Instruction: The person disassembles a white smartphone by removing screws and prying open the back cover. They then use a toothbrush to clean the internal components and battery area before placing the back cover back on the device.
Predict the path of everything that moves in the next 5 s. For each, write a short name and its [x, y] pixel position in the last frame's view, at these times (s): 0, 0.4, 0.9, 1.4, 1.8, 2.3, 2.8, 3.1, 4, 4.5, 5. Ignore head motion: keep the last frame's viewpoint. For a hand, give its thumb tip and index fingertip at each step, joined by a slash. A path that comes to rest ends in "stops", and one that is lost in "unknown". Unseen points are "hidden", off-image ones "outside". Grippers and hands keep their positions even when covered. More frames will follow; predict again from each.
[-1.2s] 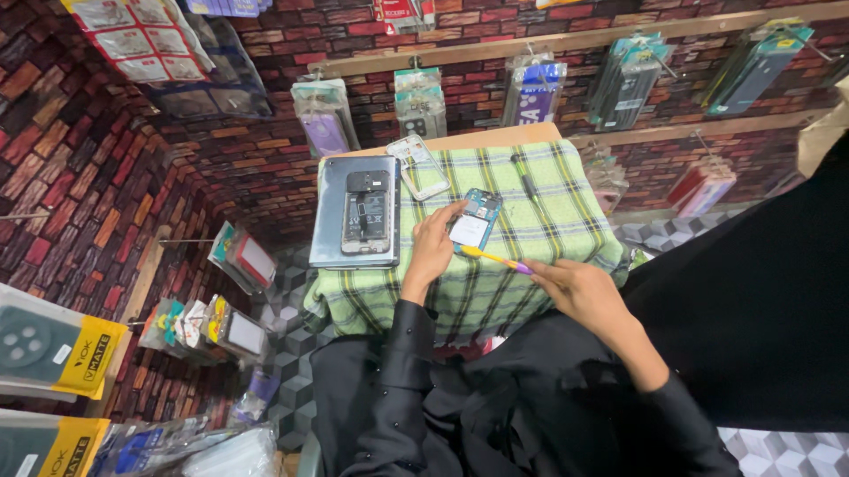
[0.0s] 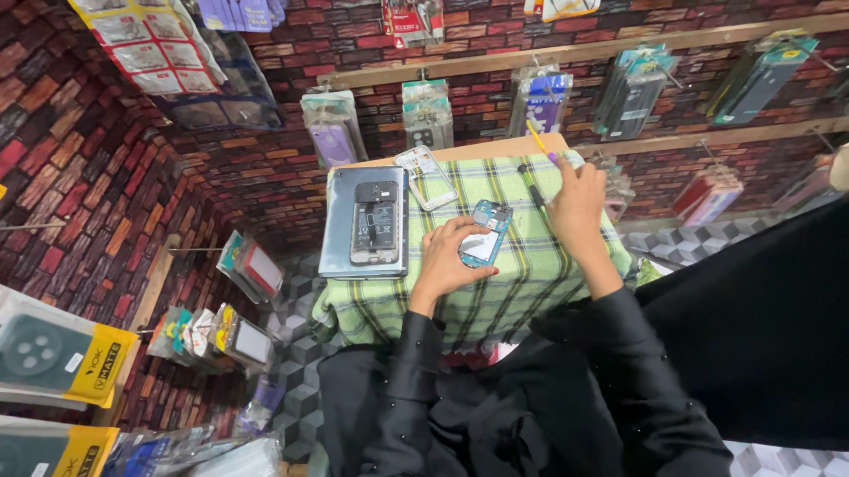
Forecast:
yellow and purple toothbrush: [550, 155] [546, 193] stops
opened smartphone body: [486, 235] [481, 236] [481, 236] [481, 236] [481, 236] [481, 236] [488, 237] [486, 235] [509, 246] stops
white phone back frame: [427, 178] [427, 178] [422, 175] [428, 173] [492, 148] [488, 225] [491, 233] [487, 231] [510, 242] stops
left hand: [494, 276]/[486, 234] [498, 272]/[483, 231] [504, 268]/[427, 193] [499, 257]/[423, 192] [495, 256]/[426, 192] [450, 246]/[450, 194] [461, 237]/[464, 207] [469, 246]/[475, 224] [472, 246]/[477, 219] [475, 244]/[475, 235] [473, 243]/[471, 242]
right hand: [566, 191]/[557, 158] [560, 207]/[562, 178] [443, 205]/[435, 193] [440, 203]/[445, 197] [515, 168]/[522, 162] [503, 257]/[512, 235] [487, 270]/[496, 248] [487, 276]/[488, 257] [546, 264]/[540, 249] [555, 255]/[546, 246] [548, 255]/[548, 244]

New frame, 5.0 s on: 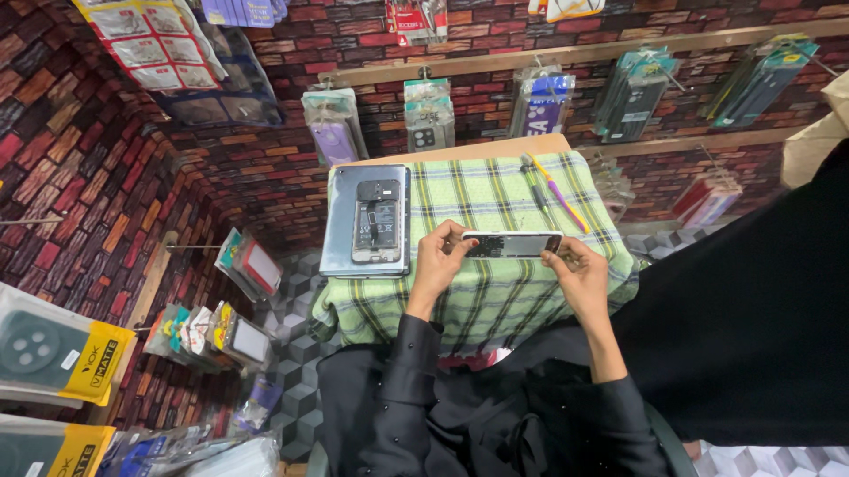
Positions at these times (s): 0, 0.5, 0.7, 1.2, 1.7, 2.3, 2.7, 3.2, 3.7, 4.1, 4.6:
opened smartphone body: [512, 245] [508, 242] [507, 241] [500, 234] [469, 229] stops
white phone back frame: [512, 235] [508, 232] [507, 230] [500, 231] [469, 228] stops
black and green screwdriver: [537, 193] [537, 193] [537, 193] [537, 193] [537, 193] [535, 187] [550, 180] [552, 188] [539, 200] [532, 209] [530, 209]
left hand: [473, 240]/[470, 239] [471, 235]/[469, 231] [474, 241]/[471, 225] [461, 230]/[461, 216] [469, 239]/[451, 194] [472, 241]/[459, 204] [470, 245]/[462, 209] [471, 245]/[468, 211] [489, 251]/[490, 226] [488, 251]/[497, 232] [486, 251]/[498, 232]
right hand: [547, 253]/[547, 242] [544, 237]/[547, 219] [543, 237]/[547, 228] [537, 247]/[539, 231] [490, 263]/[488, 246] [534, 196]/[538, 177] [541, 188]/[579, 142] [544, 194]/[583, 153] [532, 210]/[575, 172] [525, 219]/[561, 181] [524, 220]/[558, 182]

